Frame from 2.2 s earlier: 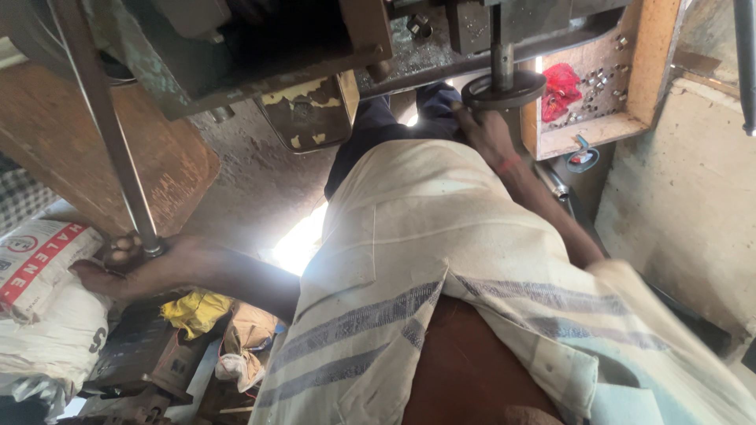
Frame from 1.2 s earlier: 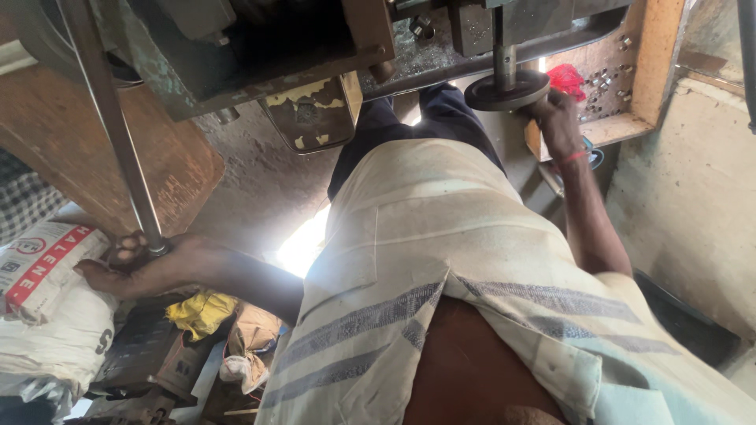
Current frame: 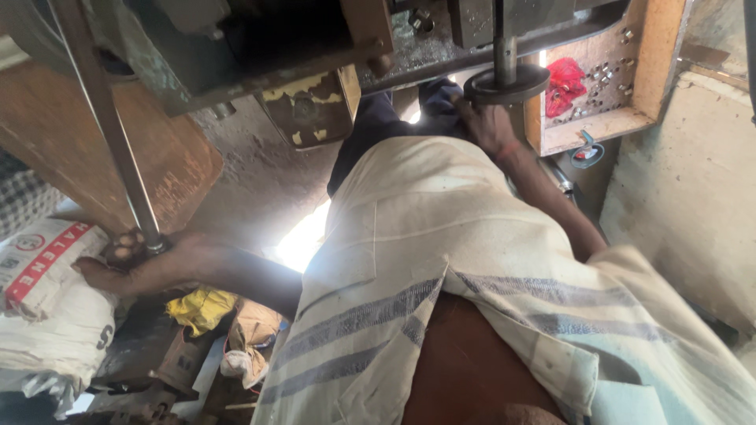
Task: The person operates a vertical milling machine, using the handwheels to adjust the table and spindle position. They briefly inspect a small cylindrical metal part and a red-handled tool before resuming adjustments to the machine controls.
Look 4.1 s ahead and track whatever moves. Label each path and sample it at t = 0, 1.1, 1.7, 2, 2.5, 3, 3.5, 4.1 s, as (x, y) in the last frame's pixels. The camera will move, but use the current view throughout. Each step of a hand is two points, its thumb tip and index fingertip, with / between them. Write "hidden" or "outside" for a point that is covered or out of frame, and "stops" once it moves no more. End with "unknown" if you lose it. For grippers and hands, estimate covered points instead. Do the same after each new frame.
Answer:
left hand: (82, 270)/(110, 263) (79, 276)/(99, 260) (80, 274)/(103, 260) (80, 272)/(112, 263) (84, 270)/(109, 259) (78, 274)/(90, 257) (82, 273)/(99, 260) (82, 273)/(92, 260)
right hand: (478, 92)/(479, 96) (490, 96)/(489, 87) (580, 64)/(528, 78) (536, 79)/(509, 104) (497, 113)/(492, 114) (486, 107)/(484, 97) (532, 84)/(505, 95) (530, 84)/(502, 104)

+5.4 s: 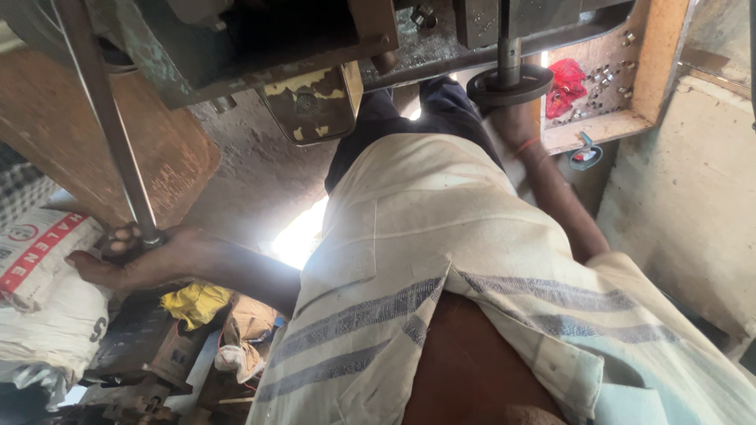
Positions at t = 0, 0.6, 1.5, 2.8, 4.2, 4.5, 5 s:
long steel machine lever: (112, 128) (114, 126) (127, 125) (106, 122) (106, 127) stops
left hand: (79, 267)/(81, 247) (78, 266)/(94, 251) (125, 257)/(88, 259) (76, 270)/(81, 250) (76, 270)/(75, 252) (76, 271)/(72, 251) (80, 275)/(72, 254)
right hand: (500, 94)/(496, 86) (583, 67)/(532, 82) (488, 90)/(480, 87) (585, 75)/(532, 88) (496, 100)/(492, 88) (554, 84)/(519, 94) (569, 79)/(524, 91)

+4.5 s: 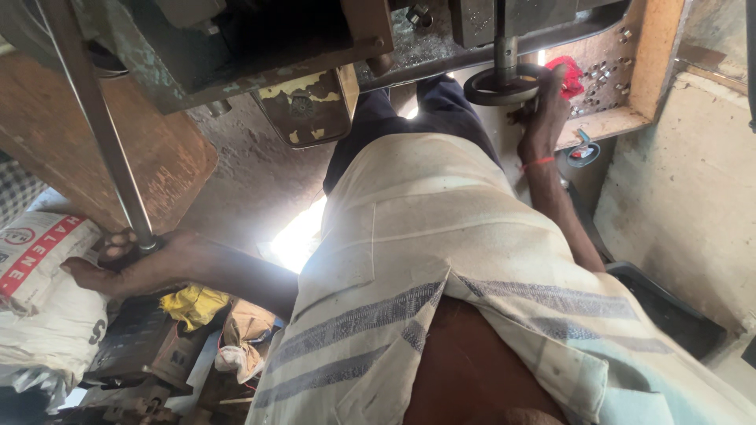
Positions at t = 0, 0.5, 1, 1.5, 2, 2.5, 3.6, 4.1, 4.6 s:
left hand: (73, 276)/(69, 256) (77, 281)/(69, 259) (72, 272)/(77, 254) (87, 273)/(81, 263) (70, 273)/(76, 250) (69, 273)/(86, 259) (84, 272)/(88, 258) (69, 274)/(74, 256) (71, 273)/(80, 258)
right hand: (551, 82)/(516, 92) (565, 78)/(521, 89) (513, 107)/(503, 111) (484, 101)/(482, 96) (496, 95)/(489, 91) (580, 62)/(529, 80) (483, 96)/(477, 88) (489, 97)/(484, 95) (582, 61)/(531, 81)

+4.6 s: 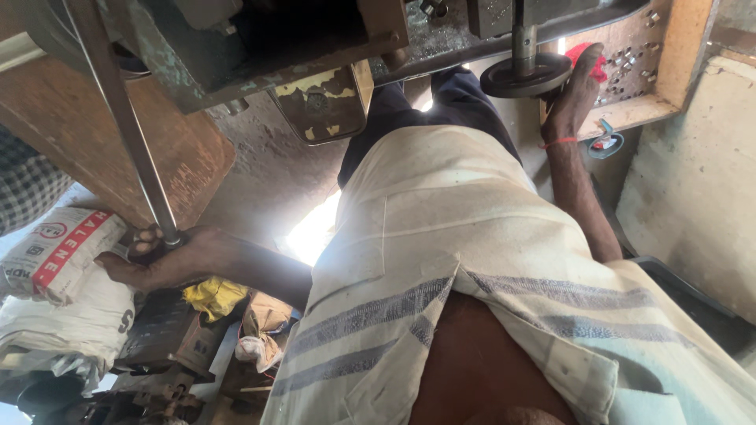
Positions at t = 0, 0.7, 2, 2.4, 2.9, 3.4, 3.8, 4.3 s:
right hand: (605, 49)/(550, 70) (522, 104)/(514, 106) (603, 54)/(546, 64) (527, 76)/(510, 85) (506, 109)/(506, 103) (506, 96)/(505, 84) (525, 78)/(510, 81) (598, 60)/(549, 82)

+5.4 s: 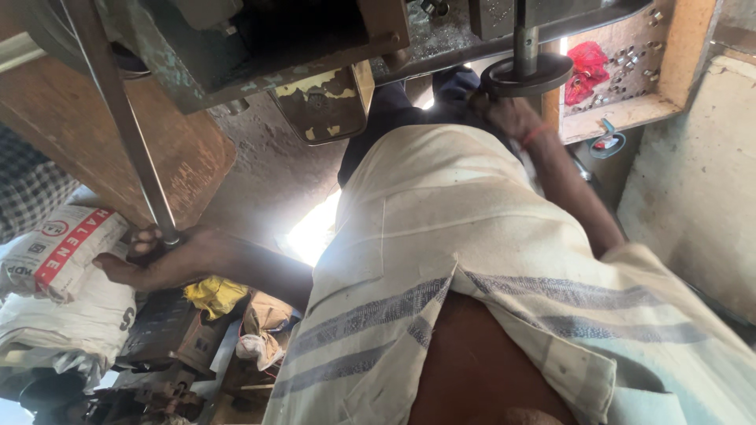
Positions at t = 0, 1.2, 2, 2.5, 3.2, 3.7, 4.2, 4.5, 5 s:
right hand: (502, 98)/(496, 84) (542, 81)/(520, 84) (498, 85)/(499, 82) (508, 92)/(503, 84) (590, 66)/(541, 84) (536, 100)/(522, 98) (500, 88)/(494, 82) (532, 85)/(521, 74) (599, 61)/(548, 68)

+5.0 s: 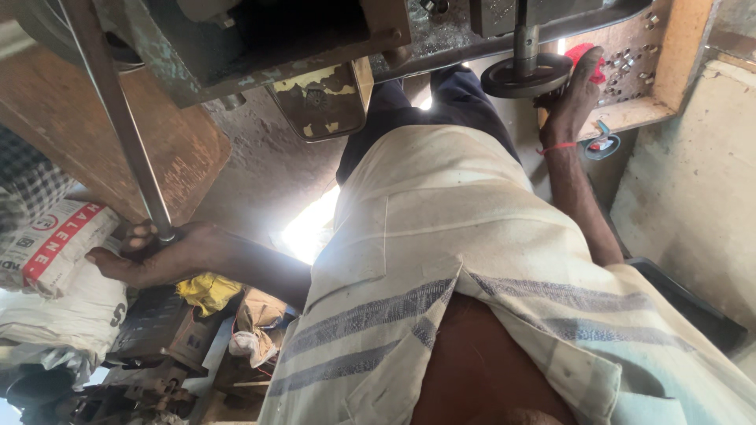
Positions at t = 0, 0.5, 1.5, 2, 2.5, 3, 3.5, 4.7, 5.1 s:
left hand: (89, 262)/(109, 250) (95, 260)/(102, 244) (90, 264)/(108, 249) (92, 262)/(111, 248) (94, 266)/(114, 251) (105, 264)/(105, 247) (99, 266)/(104, 247) stops
right hand: (596, 63)/(546, 69) (523, 79)/(504, 97) (520, 98)/(514, 80) (577, 70)/(538, 73) (552, 74)/(528, 85) (515, 110)/(508, 106) (504, 98)/(503, 84) (529, 78)/(508, 90) (512, 106)/(506, 112)

